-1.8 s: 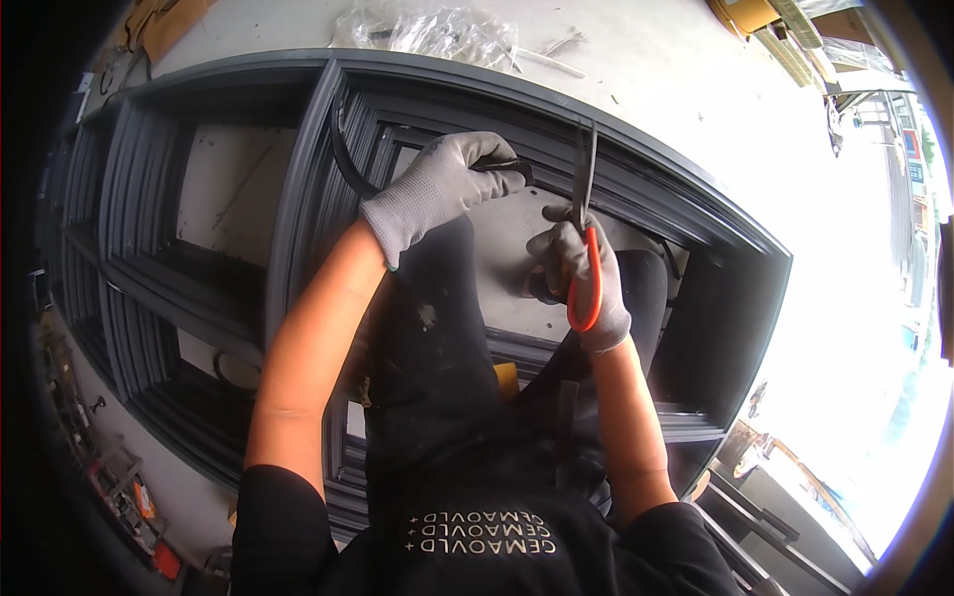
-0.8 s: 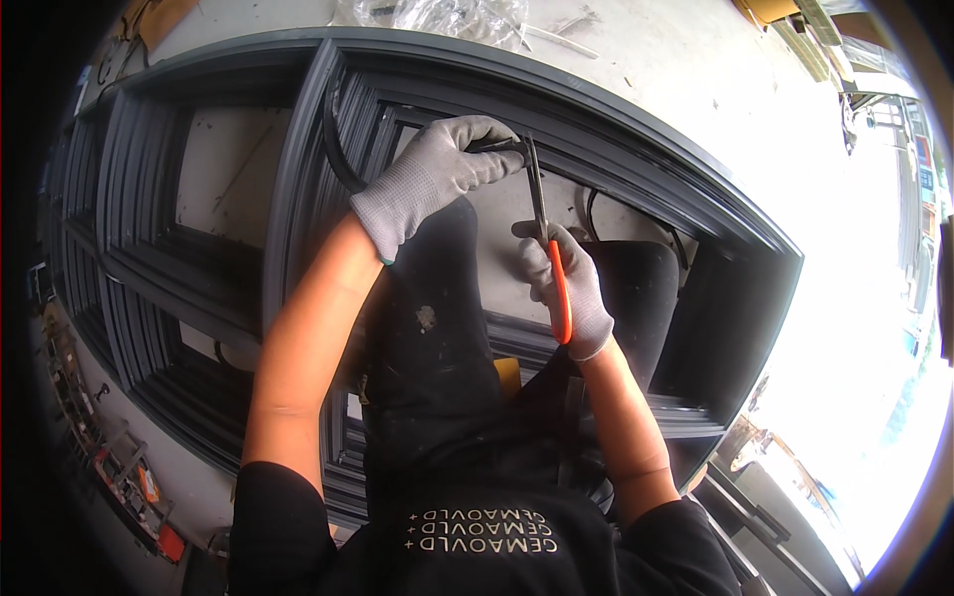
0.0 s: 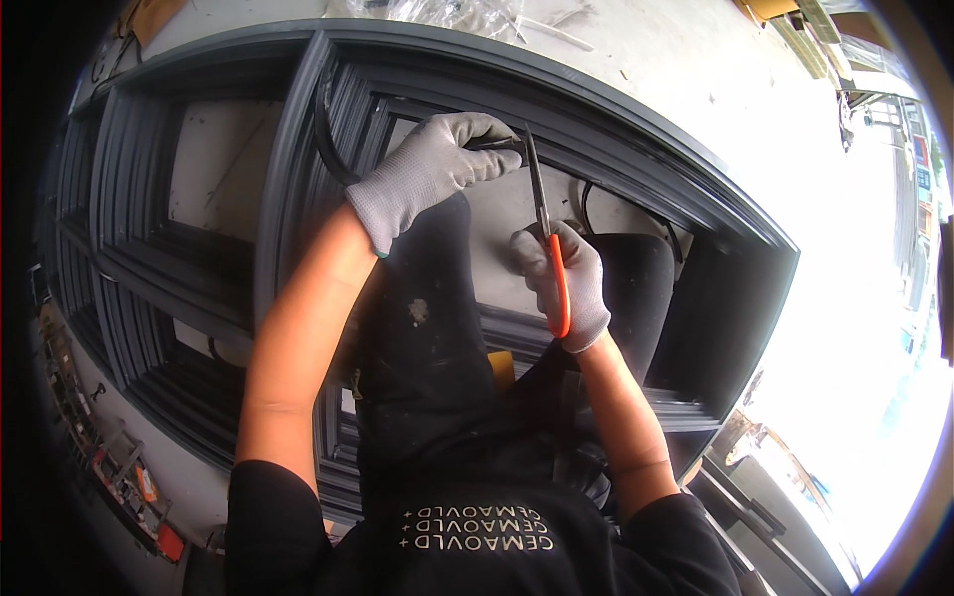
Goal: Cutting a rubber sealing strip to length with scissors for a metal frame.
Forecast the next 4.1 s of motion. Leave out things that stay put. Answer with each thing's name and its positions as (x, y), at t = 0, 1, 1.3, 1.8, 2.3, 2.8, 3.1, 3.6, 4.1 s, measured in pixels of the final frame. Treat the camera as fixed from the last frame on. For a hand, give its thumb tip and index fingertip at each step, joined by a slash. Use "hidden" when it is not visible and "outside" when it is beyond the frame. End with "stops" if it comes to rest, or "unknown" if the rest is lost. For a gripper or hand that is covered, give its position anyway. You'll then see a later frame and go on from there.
orange-handled scissors: (547, 235) (545, 233) (549, 240) (595, 242) (552, 264) (517, 260) (461, 296) (482, 359) (466, 357)
black rubber sealing strip: (349, 180) (349, 178) (344, 178) (336, 174) (369, 209) (375, 211) (336, 243) (329, 254) (339, 250)
left hand: (506, 163)/(515, 147) (503, 167)/(515, 150) (504, 166)/(514, 153) (502, 180)/(501, 181) (478, 276)/(485, 257) (411, 270)/(403, 249) (395, 304)/(403, 293) (362, 335)/(363, 303) (366, 344)/(366, 300)
right hand: (515, 239)/(524, 252) (505, 247)/(520, 242) (517, 262)/(519, 233) (559, 262)/(556, 231) (519, 287)/(521, 254) (480, 291)/(483, 263) (440, 332)/(435, 300) (492, 372)/(474, 358) (473, 386)/(466, 366)

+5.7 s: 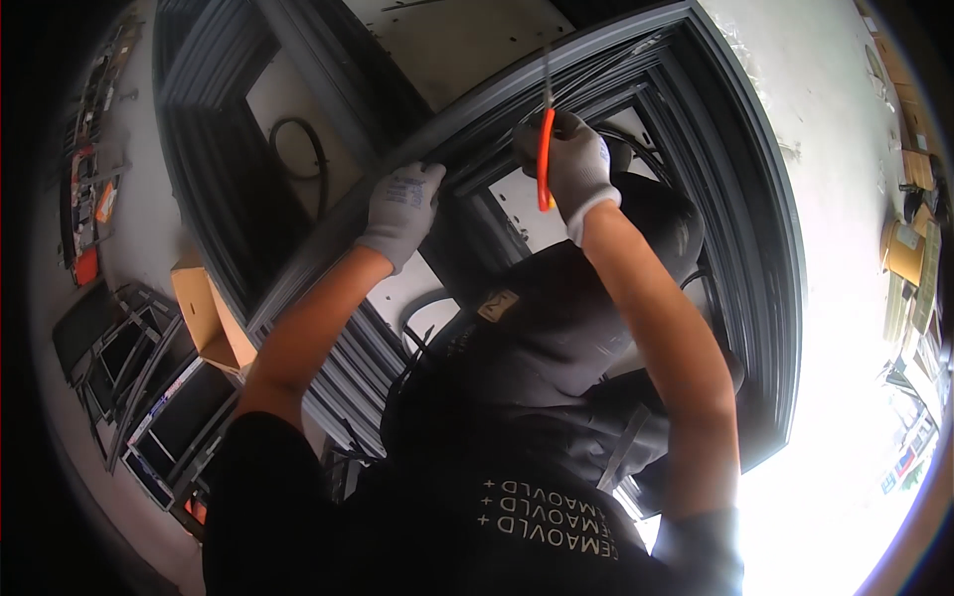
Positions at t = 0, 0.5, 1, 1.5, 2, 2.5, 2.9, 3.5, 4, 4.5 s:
orange-handled scissors: (547, 122) (509, 137) (511, 138) (501, 133) (502, 132) (503, 133) (501, 132) (505, 131) (504, 130) (518, 118)
black rubber sealing strip: (504, 131) (469, 151) (462, 161) (457, 156) (456, 156) (458, 157) (456, 157) (460, 152) (458, 152) (472, 138)
left hand: (435, 194)/(438, 172) (433, 191)/(434, 168) (419, 204)/(377, 155) (420, 200)/(392, 153) (414, 190)/(393, 153) (416, 193)/(393, 151) (416, 192)/(394, 151) (410, 181)/(395, 153) (410, 181)/(396, 158) (427, 165)/(405, 142)
right hand: (521, 137)/(536, 126) (481, 145)/(499, 146) (481, 145)/(498, 144) (480, 142)/(493, 140) (481, 141)/(491, 142) (487, 143)/(496, 143) (477, 140)/(495, 142) (473, 136)/(494, 137) (471, 137)/(488, 133) (488, 121)/(503, 115)

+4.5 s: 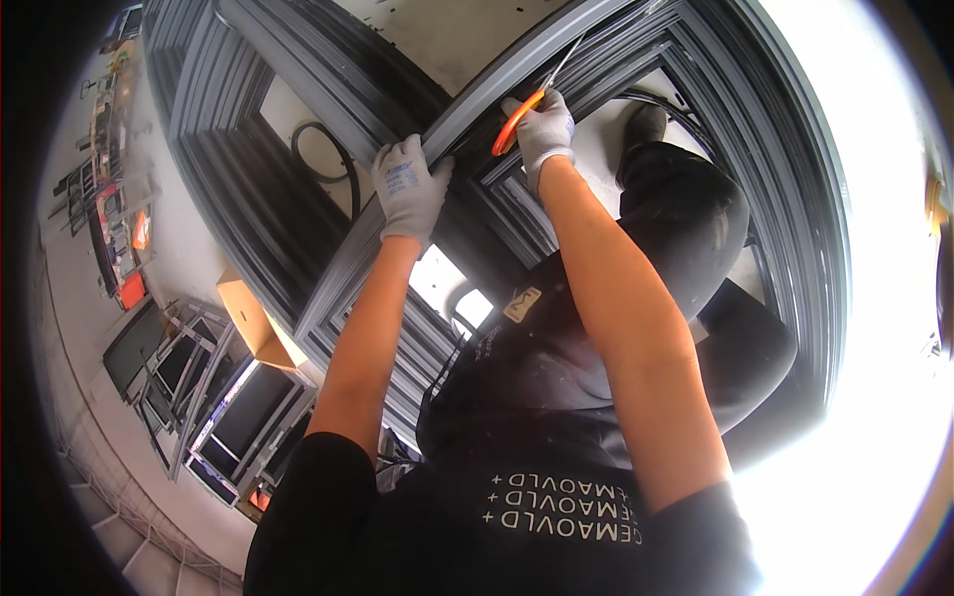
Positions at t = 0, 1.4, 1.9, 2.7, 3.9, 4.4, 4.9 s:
orange-handled scissors: (538, 95) (573, 77) (576, 79) (579, 69) (593, 63) (623, 42) (622, 39)
black rubber sealing strip: (492, 122) (518, 102) (525, 94) (523, 90) (538, 82) (558, 73) (562, 67)
left hand: (448, 157)/(421, 137) (475, 138)/(445, 100) (496, 118)/(469, 80) (452, 163)/(421, 111) (513, 92)/(496, 62) (524, 100)/(498, 51) (527, 95)/(509, 42)
right hand: (506, 102)/(522, 94) (537, 70)/(560, 78) (542, 72)/(558, 75) (543, 60)/(569, 73) (562, 57)/(583, 64) (604, 45)/(622, 57) (593, 40)/(607, 41)

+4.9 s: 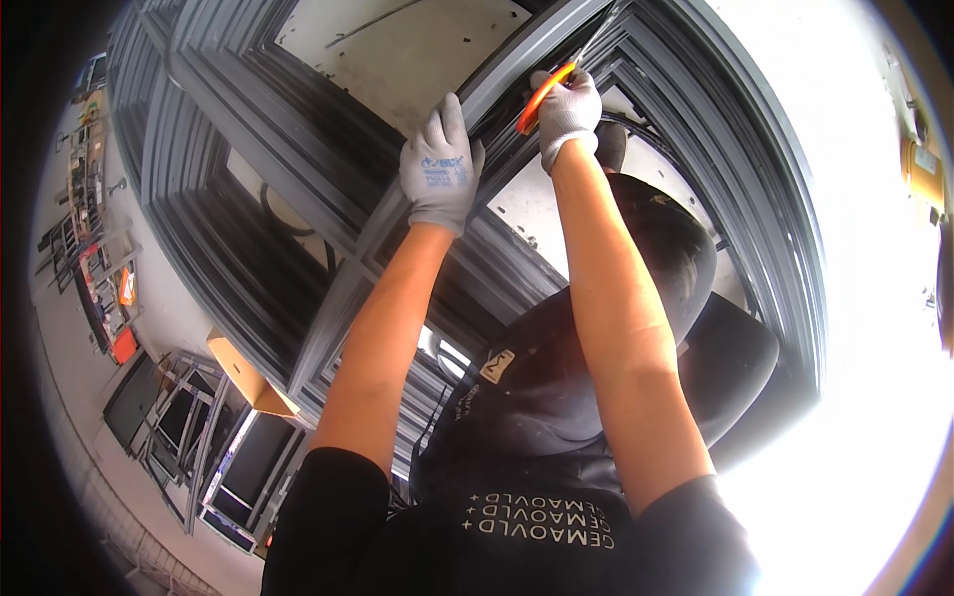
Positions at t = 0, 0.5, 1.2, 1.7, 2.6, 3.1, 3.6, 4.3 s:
orange-handled scissors: (566, 70) (563, 70) (586, 68) (577, 64) (577, 68) (608, 43) (611, 48) (624, 33)
black rubber sealing strip: (507, 112) (505, 112) (520, 96) (524, 90) (529, 83) (549, 65) stops
left hand: (475, 146)/(448, 97) (479, 133)/(447, 90) (501, 108)/(464, 72) (514, 94)/(473, 63) (523, 85)/(481, 52) (548, 76)/(510, 38) (551, 79)/(519, 44) (552, 77)/(518, 44)
right hand: (536, 77)/(551, 73) (528, 76)/(542, 73) (550, 65)/(576, 69) (551, 67)/(565, 64) (549, 67)/(565, 61) (582, 41)/(607, 53) (582, 41)/(599, 46) (599, 37)/(624, 39)

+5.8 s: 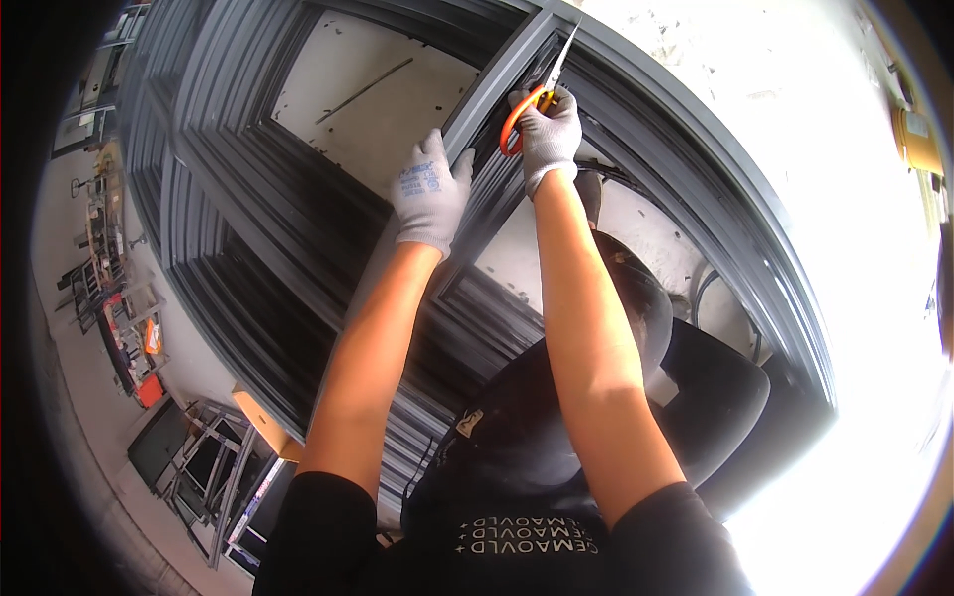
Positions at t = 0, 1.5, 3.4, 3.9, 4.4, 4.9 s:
orange-handled scissors: (544, 92) (531, 105) (537, 117) (545, 117) (555, 115) (655, 137)
left hand: (471, 157)/(433, 137) (491, 125)/(451, 105) (490, 123)/(454, 91) (465, 156)/(429, 128) (485, 131)/(448, 87) (480, 135)/(447, 99)
right hand: (511, 99)/(537, 91) (510, 112)/(532, 101) (517, 119)/(545, 112) (529, 122)/(553, 113) (532, 121)/(541, 119) (633, 128)/(629, 127)

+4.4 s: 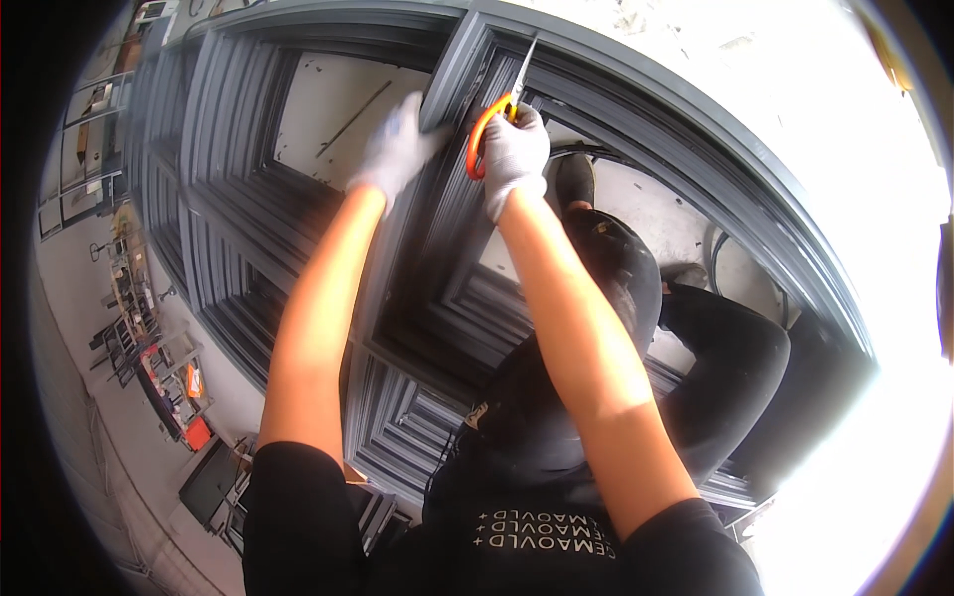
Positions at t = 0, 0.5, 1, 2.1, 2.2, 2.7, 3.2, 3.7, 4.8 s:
orange-handled scissors: (510, 103) (596, 98) (590, 91) (623, 81) (606, 75) (594, 92) (565, 123) (546, 140) (544, 149)
black rubber sealing strip: (441, 149) (448, 144) (448, 143) (461, 142) (451, 142) (428, 187) stops
left hand: (451, 133)/(411, 101) (448, 137)/(412, 111) (484, 69)/(438, 49) (490, 46)/(448, 31) (482, 53)/(441, 35) (397, 287)/(358, 258) (385, 319)/(365, 290) (373, 302)/(366, 293) (389, 311)/(365, 291)
right hand: (487, 114)/(499, 110) (570, 95)/(571, 95) (560, 89)/(568, 88) (590, 69)/(604, 63) (571, 75)/(574, 70) (572, 90)/(584, 87) (541, 133)/(554, 120) (522, 157)/(536, 138) (523, 157)/(530, 144)

